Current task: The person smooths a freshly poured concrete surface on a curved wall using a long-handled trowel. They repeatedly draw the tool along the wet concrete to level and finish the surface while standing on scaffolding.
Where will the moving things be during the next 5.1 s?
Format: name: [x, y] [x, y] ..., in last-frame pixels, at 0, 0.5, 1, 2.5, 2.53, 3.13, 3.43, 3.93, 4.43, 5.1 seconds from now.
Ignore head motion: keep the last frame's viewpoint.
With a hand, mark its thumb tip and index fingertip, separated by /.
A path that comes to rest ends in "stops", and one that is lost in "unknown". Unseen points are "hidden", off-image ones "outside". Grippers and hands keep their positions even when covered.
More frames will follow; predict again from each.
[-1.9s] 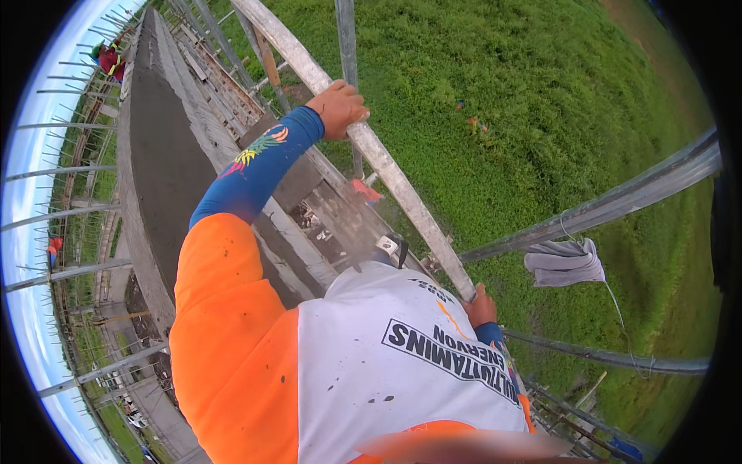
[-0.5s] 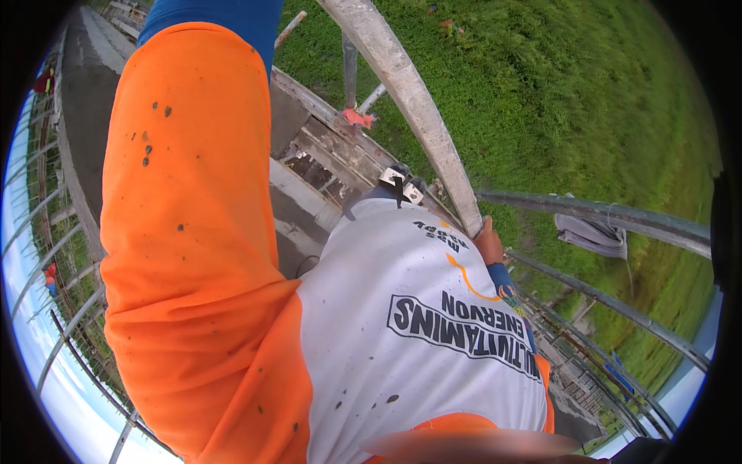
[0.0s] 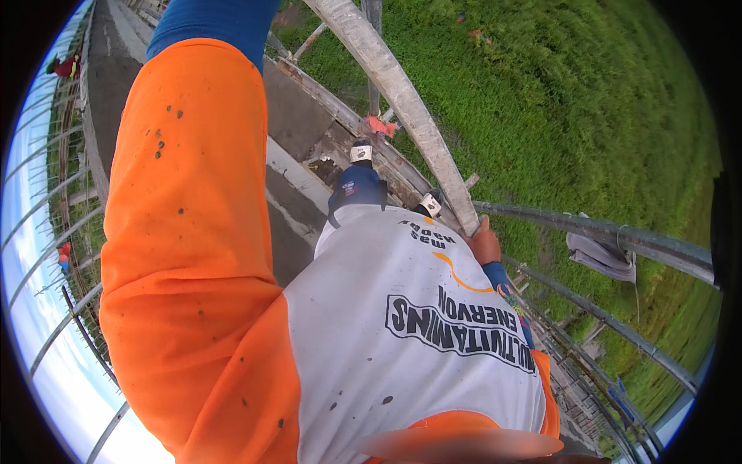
long cement-stained straightedge bar: [380, 67] [410, 81] outside outside outside outside outside outside outside outside
right hand: [462, 232]/[483, 218] [432, 196]/[465, 183] [426, 194]/[461, 181] [363, 112]/[393, 88] [360, 110]/[391, 87] [301, 71]/[331, 46] [272, 54]/[294, 30] [249, 17]/outside [230, 11]/outside [214, 9]/outside

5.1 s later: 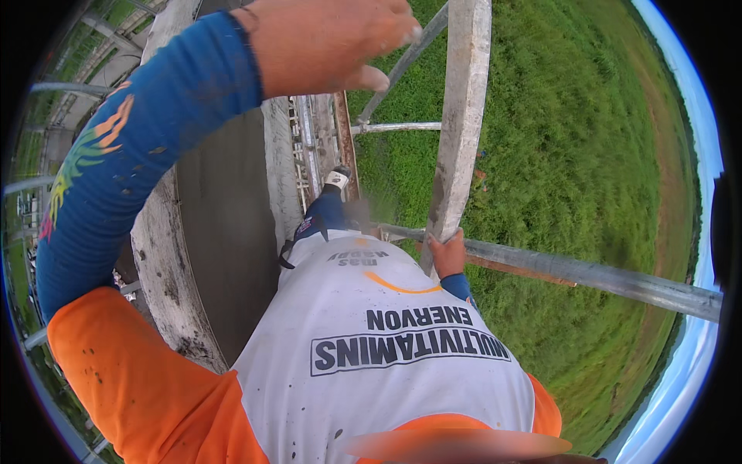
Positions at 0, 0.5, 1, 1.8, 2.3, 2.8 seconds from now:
long cement-stained straightedge bar: [464, 99] [450, 28] [432, 2] [431, 15] [408, 4] outside
left hand: [369, 76]/[399, 32] [427, 170]/[441, 165] [410, 129]/[431, 121] outside unknown
right hand: [429, 236]/[452, 229] [418, 221]/[442, 214] [411, 211]/[425, 213] [425, 152]/[451, 154] [416, 120]/[437, 124] [420, 83]/[438, 90]

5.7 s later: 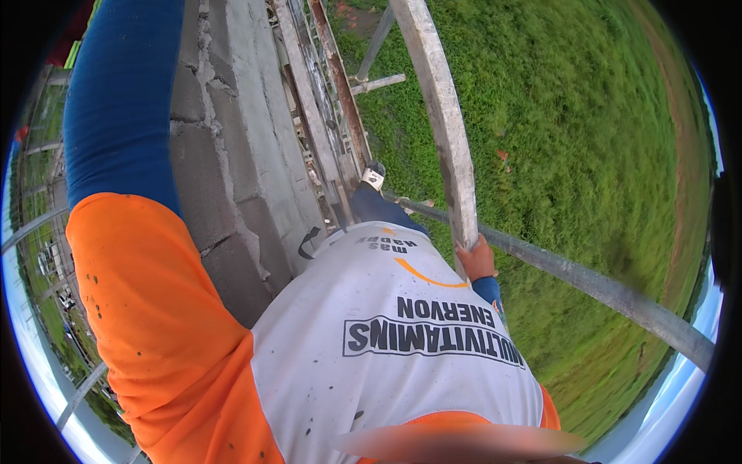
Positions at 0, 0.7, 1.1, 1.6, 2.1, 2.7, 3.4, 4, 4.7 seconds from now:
long cement-stained straightedge bar: [441, 93] [448, 80] [438, 41] [436, 59] [432, 48] outside outside outside outside
right hand: [457, 247]/[474, 238] [463, 238]/[480, 230] [457, 221]/[469, 214] [452, 207]/[470, 198] [449, 199]/[467, 192] [424, 125]/[443, 122] [375, 14]/[395, 19] [427, 96]/[458, 79] [433, 68]/[458, 64]

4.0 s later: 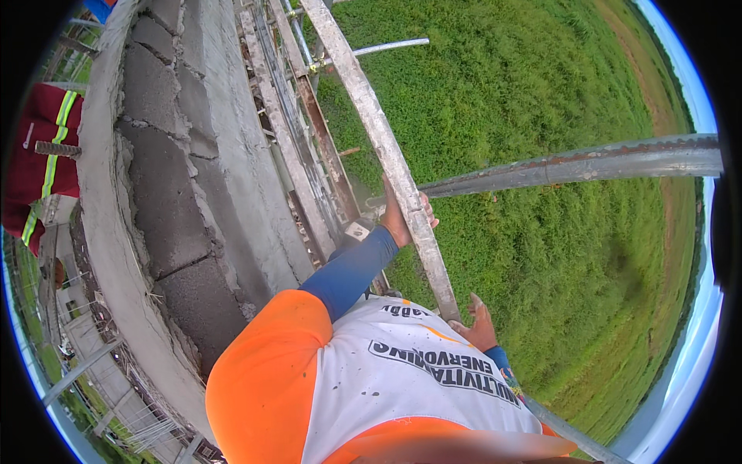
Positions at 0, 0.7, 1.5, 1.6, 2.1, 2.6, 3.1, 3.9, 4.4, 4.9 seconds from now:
long cement-stained straightedge bar: [373, 122] [359, 111] [336, 52] [336, 50] [322, 33] [313, 24] [309, 9] outside outside outside
left hand: [381, 177]/[418, 204] [347, 129]/[393, 138] [324, 62]/[364, 74] [323, 59]/[363, 73] [320, 55]/[356, 71] [313, 47]/[345, 62] [307, 31]/[339, 37] outside [324, 2]/[330, 15] outside/[328, 12]
right hand: [450, 325]/[474, 294] [459, 317]/[477, 294] [428, 235]/[449, 215] [429, 229]/[451, 211] [427, 213]/[450, 200] [416, 178]/[430, 170] [397, 109]/[419, 87] [375, 51]/[395, 68] [333, 7]/[343, 25] [368, 10]/[379, 29]

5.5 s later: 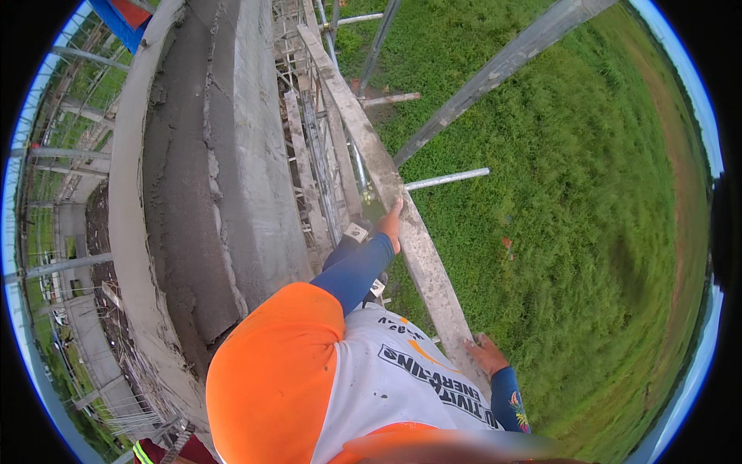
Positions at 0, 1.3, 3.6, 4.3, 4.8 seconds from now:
long cement-stained straightedge bar: [380, 168] [350, 90] [281, 99] [285, 83] [287, 104]
left hand: [400, 199]/[398, 209] [365, 132]/[381, 151] [276, 113]/[279, 126] [282, 103]/[282, 123] [282, 110]/[282, 129]
right hand: [464, 342]/[475, 338] [375, 128]/[380, 146] [465, 114]/[477, 109] [410, 31]/[424, 34] unknown

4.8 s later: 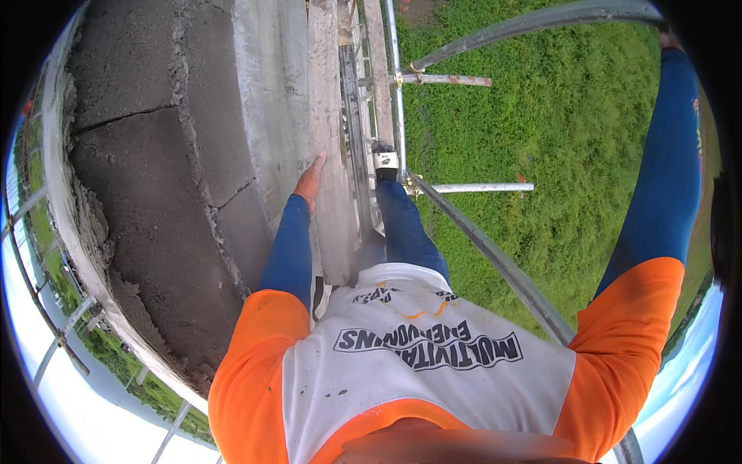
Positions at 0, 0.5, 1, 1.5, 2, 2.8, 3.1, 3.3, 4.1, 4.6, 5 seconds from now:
long cement-stained straightedge bar: [328, 128] [340, 82] [326, 76] [297, 71] [292, 68] [302, 74] [308, 66] [314, 54] outside outside outside
left hand: [323, 151]/[321, 158] [336, 121]/[338, 126] [323, 114]/[323, 123] [292, 105]/[288, 112] [287, 109]/[286, 119] [295, 131]/[295, 145] [298, 128]/[298, 141] [306, 129]/[304, 145] [323, 128]/[310, 145] [355, 145]/[319, 167] [350, 163]/[313, 181]

